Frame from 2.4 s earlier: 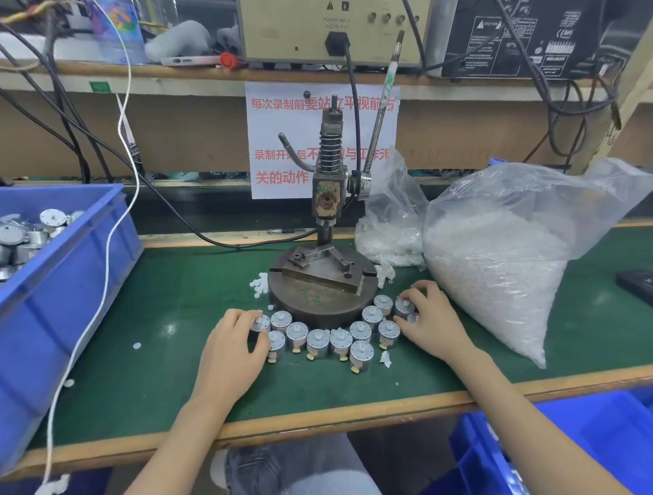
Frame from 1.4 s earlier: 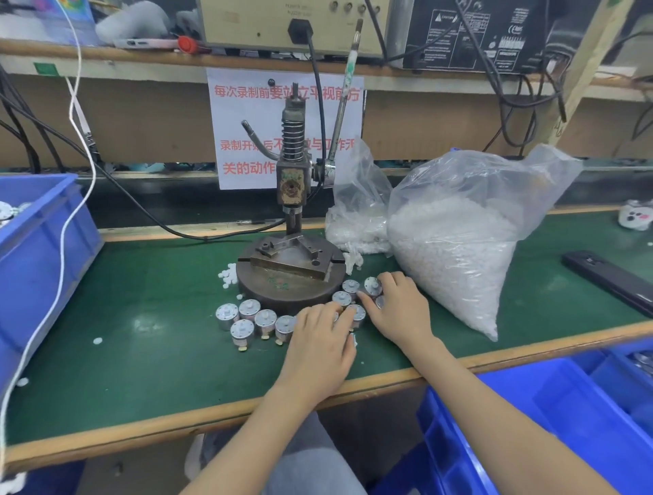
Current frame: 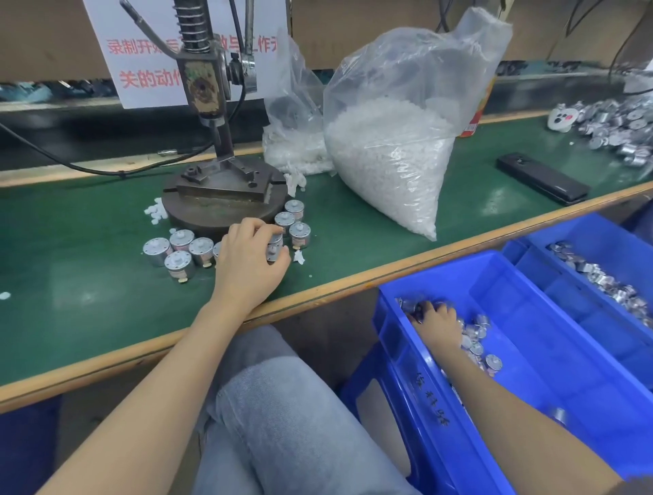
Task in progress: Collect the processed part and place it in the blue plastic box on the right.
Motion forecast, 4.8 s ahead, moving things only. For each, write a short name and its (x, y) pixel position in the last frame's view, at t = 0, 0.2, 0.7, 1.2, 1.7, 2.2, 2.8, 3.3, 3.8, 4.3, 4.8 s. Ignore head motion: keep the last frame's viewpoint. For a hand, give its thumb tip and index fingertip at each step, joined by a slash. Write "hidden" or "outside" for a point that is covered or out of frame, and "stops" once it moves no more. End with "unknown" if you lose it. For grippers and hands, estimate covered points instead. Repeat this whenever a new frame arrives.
second bunch of small silver motors: (293, 223) (293, 223) (293, 223) (293, 223) (284, 231) (284, 229) (283, 230) (282, 228) (297, 210) (344, 237) (452, 294)
left hand: (280, 246)/(276, 232) (280, 246)/(277, 232) (278, 244)/(276, 232) (268, 243)/(267, 229) (263, 247)/(266, 212) (266, 246)/(266, 209) (267, 249)/(264, 216) (266, 250)/(264, 217) (266, 250)/(264, 218) (266, 254)/(273, 246) (272, 252)/(275, 252)
right hand: (409, 313)/(422, 311) (411, 317)/(421, 308) (440, 253)/(435, 275) (281, 249)/(280, 199) (270, 248)/(276, 201) (271, 246)/(280, 220) (270, 231)/(287, 222) (272, 228)/(288, 221) (279, 208)/(296, 207) (333, 198)/(334, 215) (446, 274)/(446, 289)

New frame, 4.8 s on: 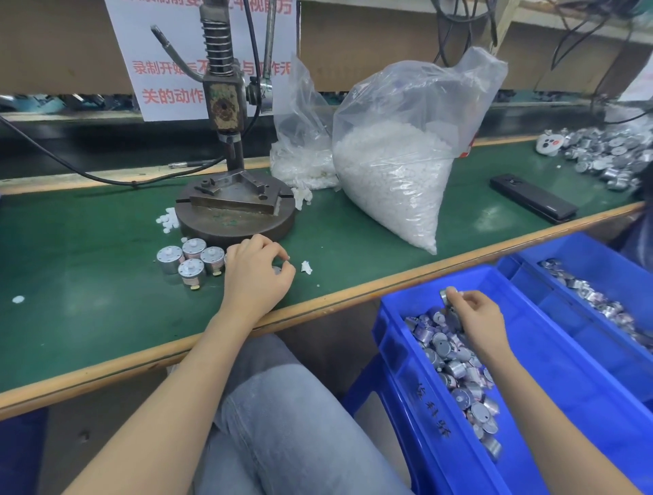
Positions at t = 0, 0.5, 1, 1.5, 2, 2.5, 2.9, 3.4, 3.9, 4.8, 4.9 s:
second bunch of small silver motors: (452, 306) (439, 322) (439, 320) hidden hidden hidden hidden hidden hidden hidden hidden
third bunch of small silver motors: hidden hidden (263, 265) (263, 265) (243, 264) (247, 270) (283, 248) (467, 307) (443, 325) hidden hidden
fourth bunch of small silver motors: (192, 261) (192, 261) (192, 261) (194, 254) (201, 255) (213, 266) (226, 269) (225, 270) (224, 269) (218, 272) (206, 277)
left hand: (281, 262)/(284, 262) (283, 261)/(285, 264) (272, 256)/(279, 255) (181, 248)/(175, 233) (193, 250)/(190, 240) (211, 254)/(212, 248) (225, 258)/(230, 248) (222, 257)/(230, 247) (220, 259)/(228, 251) (185, 232)/(210, 238) (169, 228)/(199, 236)
right hand: (447, 286)/(446, 301) (432, 321)/(440, 331) (443, 317)/(442, 326) (394, 258)/(381, 260) (224, 278)/(234, 238) (223, 285)/(234, 256) (255, 251)/(270, 235) (454, 284)/(458, 296) (434, 324)/(445, 325) (224, 288)/(232, 240) (196, 294)/(202, 244)

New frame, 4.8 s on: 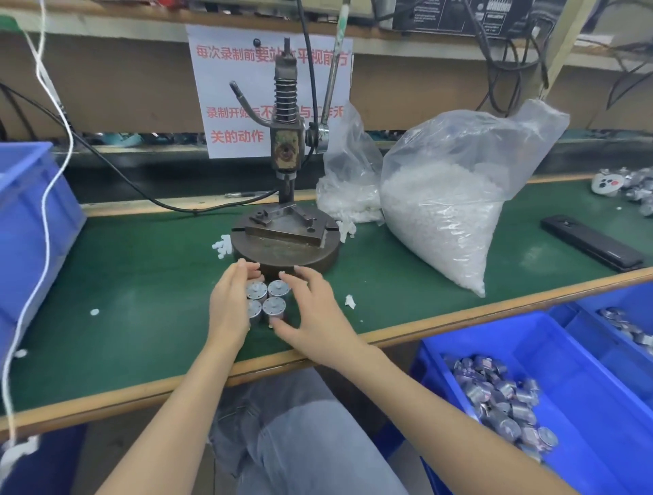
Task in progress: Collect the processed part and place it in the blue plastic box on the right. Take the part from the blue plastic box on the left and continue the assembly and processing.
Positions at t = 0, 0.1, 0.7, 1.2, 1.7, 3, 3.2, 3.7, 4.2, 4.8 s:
fourth bunch of small silver motors: (265, 300) (254, 304) (254, 305) (254, 307) (262, 303) (503, 367) (482, 367) (474, 369) hidden hidden
left hand: (240, 260)/(261, 267) (226, 256)/(252, 264) (211, 260)/(238, 266) (217, 264)/(238, 267) (222, 268)/(240, 268) (273, 292)/(277, 293) (273, 290)/(277, 293) (272, 290)/(277, 293) (260, 285)/(271, 288) (116, 218)/(134, 219)
right hand: (271, 316)/(281, 270) (245, 319)/(253, 272) (235, 314)/(243, 287) (235, 317)/(240, 293) (240, 307)/(248, 282) (484, 351)/(492, 353) (463, 359)/(475, 355) (451, 371)/(482, 359) (398, 299)/(394, 289) (221, 289)/(216, 284)

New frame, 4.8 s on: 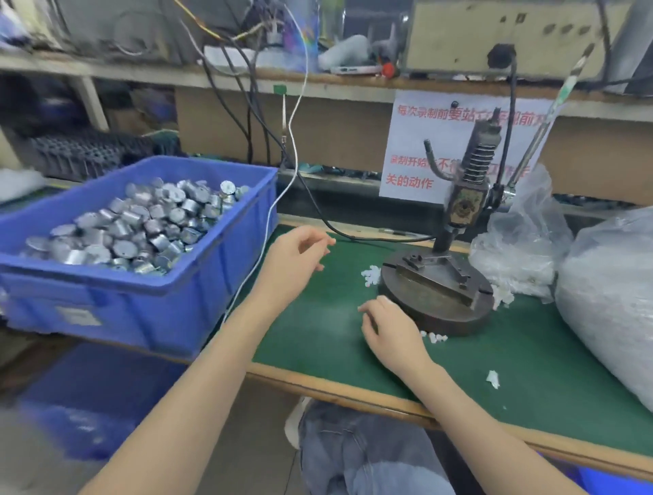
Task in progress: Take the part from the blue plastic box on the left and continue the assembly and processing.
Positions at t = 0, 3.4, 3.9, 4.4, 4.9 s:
fifth bunch of small silver motors: hidden (214, 218) (325, 198) (337, 274) (324, 268)
left hand: (319, 239)/(333, 243) (220, 229)/(221, 216) (320, 229)/(327, 189) (340, 295)/(341, 267) (338, 287)/(328, 252)
right hand: (366, 315)/(361, 308) (339, 299)/(336, 301) (349, 293)/(348, 296) (356, 290)/(352, 288) (343, 314)/(345, 307)

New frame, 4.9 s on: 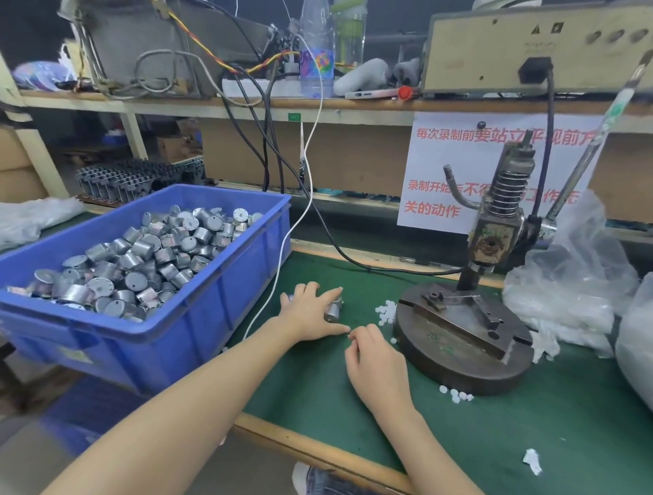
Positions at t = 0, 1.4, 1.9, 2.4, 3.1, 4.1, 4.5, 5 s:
fifth bunch of small silver motors: (329, 309) (314, 312) stops
sixth bunch of small silver motors: hidden hidden hidden (194, 272) (310, 287) (313, 337) (315, 331) (298, 335)
right hand: (351, 360)/(353, 353) (354, 341)/(353, 339) (356, 341)/(354, 341) (359, 341)/(357, 342) (360, 341)/(359, 341) (358, 338)/(356, 338) (357, 340)/(354, 340) (358, 342)/(357, 343)

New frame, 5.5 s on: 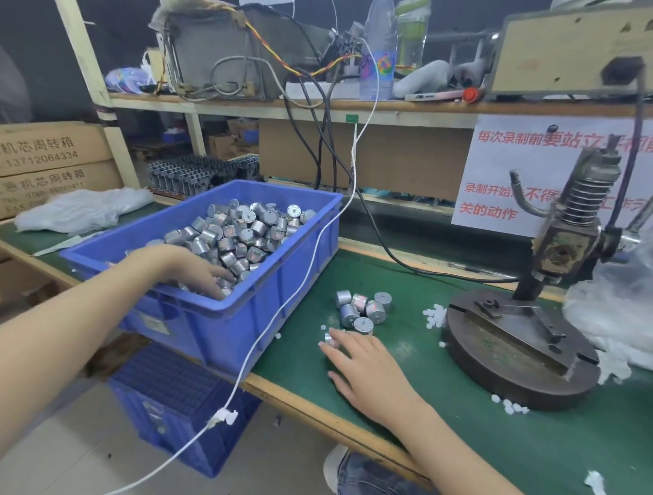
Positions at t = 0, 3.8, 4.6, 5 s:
left hand: (227, 302)/(236, 280) (253, 275)/(253, 282) (371, 279)/(372, 270) (362, 283)/(366, 280)
right hand: (331, 388)/(324, 355) (403, 351)/(402, 349) (399, 346)/(397, 342) (399, 345)/(398, 336)

